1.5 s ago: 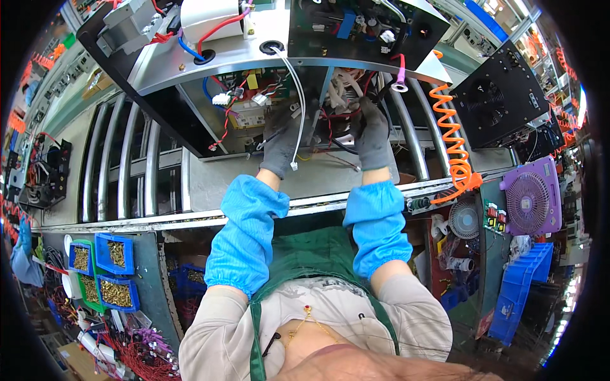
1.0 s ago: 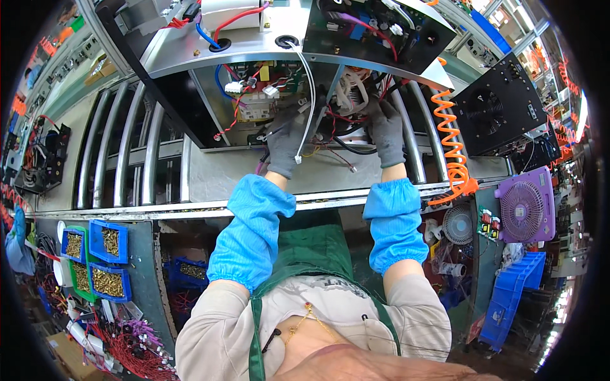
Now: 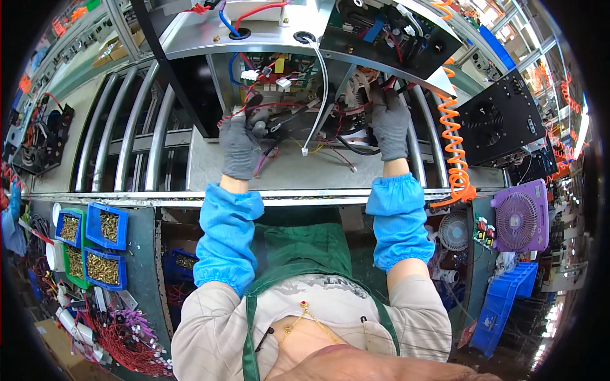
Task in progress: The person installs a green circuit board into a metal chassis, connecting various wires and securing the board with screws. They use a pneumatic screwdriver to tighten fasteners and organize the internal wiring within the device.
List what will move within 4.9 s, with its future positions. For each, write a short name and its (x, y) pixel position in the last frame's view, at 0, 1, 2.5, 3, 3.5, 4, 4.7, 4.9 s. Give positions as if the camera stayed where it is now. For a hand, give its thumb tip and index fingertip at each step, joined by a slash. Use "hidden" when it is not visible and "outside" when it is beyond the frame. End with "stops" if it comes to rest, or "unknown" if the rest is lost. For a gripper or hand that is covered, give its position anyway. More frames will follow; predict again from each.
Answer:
black cable with purple-sleeved terminal: (274, 143) (269, 150) stops
left hand: (242, 111)/(250, 109) (250, 122)/(255, 118) (273, 140)/(268, 133) (244, 137)/(254, 148) (252, 131)/(251, 125) (260, 138)/(254, 130) (313, 145)/(323, 137) (297, 112)/(301, 110)
right hand: (374, 90)/(375, 95) (298, 130)/(299, 126) (296, 135)/(299, 131) (275, 137)/(278, 129) (271, 117)/(271, 114) (275, 161)/(270, 153) (308, 137)/(308, 120) (302, 127)/(309, 113)

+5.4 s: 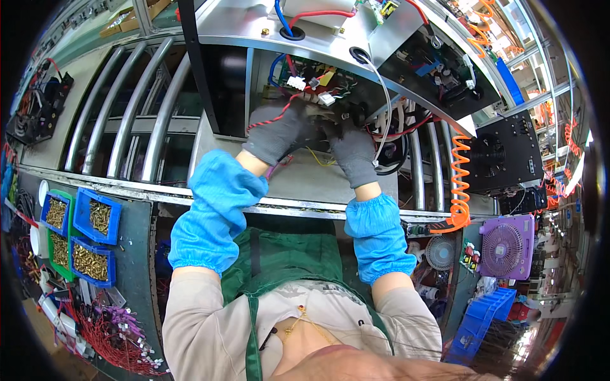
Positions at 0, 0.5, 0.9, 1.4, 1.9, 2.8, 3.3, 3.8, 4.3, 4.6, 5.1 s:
silver pneumatic screwdriver: (417, 230) (417, 230) (417, 230) (417, 230) (417, 230) (393, 232) (356, 227) (336, 234) (313, 244) stops
handful of brass screws: hidden hidden hidden hidden hidden hidden hidden hidden (269, 161) (265, 155) (277, 151)
left hand: (302, 117)/(297, 116) (300, 111)/(290, 106) (242, 169)/(240, 158) (178, 209)/(164, 192) (69, 244)/(67, 244) (62, 234)/(62, 243) (52, 256)/(54, 262) (135, 151)/(138, 139) (265, 141)/(275, 146) (268, 140)/(273, 147) (281, 140)/(289, 146)
right hand: (324, 125)/(337, 120) (318, 142)/(331, 125) (309, 190)/(313, 189) (319, 188)/(322, 188) (323, 190)/(324, 189) (407, 241)/(409, 230) (353, 252)/(357, 244) (333, 232)/(328, 228) (316, 262)/(315, 218) (314, 260)/(315, 215) (339, 257)/(320, 211)

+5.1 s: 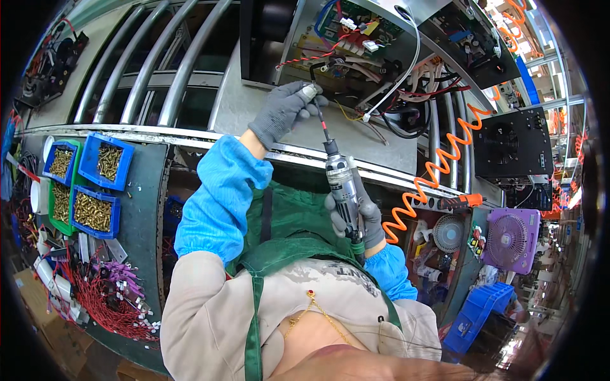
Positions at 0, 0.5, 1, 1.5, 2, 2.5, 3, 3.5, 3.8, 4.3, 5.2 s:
silver pneumatic screwdriver: (343, 189) (345, 140) (324, 124) (324, 127) (349, 181) (350, 188) (345, 193) (350, 192) (351, 192) (353, 195) (402, 141)
handful of brass screws: (309, 98) hidden hidden hidden (321, 97) (326, 99) (311, 114) (312, 114) (310, 119) (316, 109) hidden
left hand: (314, 88)/(320, 95) (328, 64)/(329, 66) (347, 65)/(345, 62) (329, 55)/(335, 59) (319, 71)/(338, 82) (322, 87)/(330, 85) (298, 85)/(325, 95) (312, 108)/(317, 105) (315, 102)/(325, 101) (317, 99)/(325, 99) (338, 54)/(332, 64)
right hand: (367, 206)/(346, 163) (371, 163)/(373, 120) (365, 141)/(355, 107) (347, 145)/(360, 106) (350, 202)/(361, 153) (344, 204)/(357, 162) (342, 213)/(347, 170) (349, 208)/(351, 168) (346, 211)/(351, 170) (345, 212)/(352, 169) (388, 153)/(390, 115)

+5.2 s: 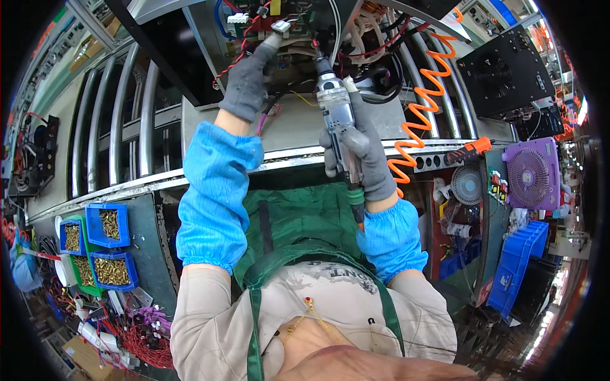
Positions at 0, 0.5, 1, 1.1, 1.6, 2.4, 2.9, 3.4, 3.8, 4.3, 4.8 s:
silver pneumatic screwdriver: (339, 122) (326, 124) (335, 119) (334, 118) (330, 119) (334, 177) (324, 179) (325, 178) (330, 176) (331, 175) (334, 125)
handful of brass screws: hidden hidden hidden hidden hidden (268, 97) (267, 98) (268, 94) (273, 87) (275, 86) hidden
left hand: (272, 45)/(271, 57) (263, 54)/(267, 47) (264, 48)/(271, 49) (266, 49)/(270, 49) (271, 60)/(271, 55) (265, 78)/(275, 80) (261, 79)/(274, 80) (263, 79)/(275, 80) (268, 74)/(282, 76) (270, 71)/(285, 71) (250, 71)/(248, 68)
right hand: (347, 134)/(347, 87) (338, 120)/(325, 94) (366, 111)/(319, 103) (365, 108)/(318, 101) (358, 113)/(327, 95) (339, 195)/(334, 142) (325, 199)/(325, 143) (330, 200)/(325, 145) (335, 198)/(332, 142) (341, 196)/(334, 140) (335, 144)/(341, 94)

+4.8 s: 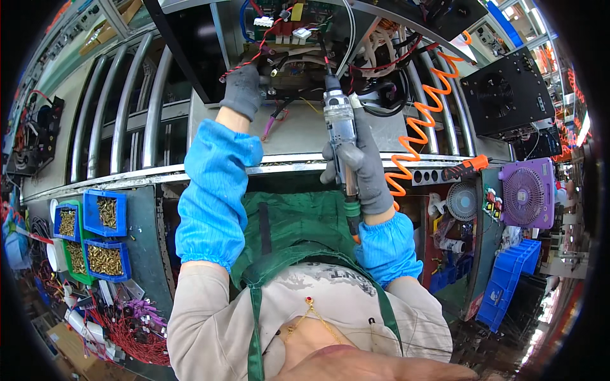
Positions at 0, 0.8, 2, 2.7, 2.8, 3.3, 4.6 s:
silver pneumatic screwdriver: (342, 133) (334, 132) (326, 176) (342, 177) (340, 175) (345, 179) (394, 161)
left hand: (262, 74)/(261, 71) (259, 63)/(263, 54) (273, 67)/(280, 79) (294, 67)/(297, 80) (292, 63)/(295, 78) (303, 66)/(318, 75) (308, 58)/(317, 81)
right hand: (343, 151)/(351, 104) (355, 127)/(326, 113) (328, 195)/(328, 141) (344, 194)/(342, 144) (339, 194)/(340, 143) (345, 198)/(344, 147) (409, 159)/(387, 126)

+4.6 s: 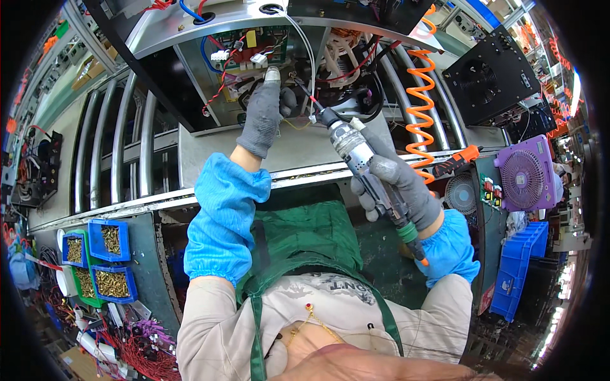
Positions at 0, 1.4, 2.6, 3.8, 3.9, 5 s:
silver pneumatic screwdriver: (365, 167) (309, 149) (307, 180) (303, 183) (302, 182) (306, 156)
left hand: (276, 78)/(289, 98) (279, 97)/(287, 90) (235, 93)/(245, 95) (238, 76)/(250, 95) (236, 78)/(247, 95) (239, 67)/(238, 69)
right hand: (376, 163)/(357, 132) (306, 146)/(315, 114) (310, 203)/(312, 142) (317, 200)/(292, 181) (319, 199)/(294, 181) (311, 168)/(300, 133)

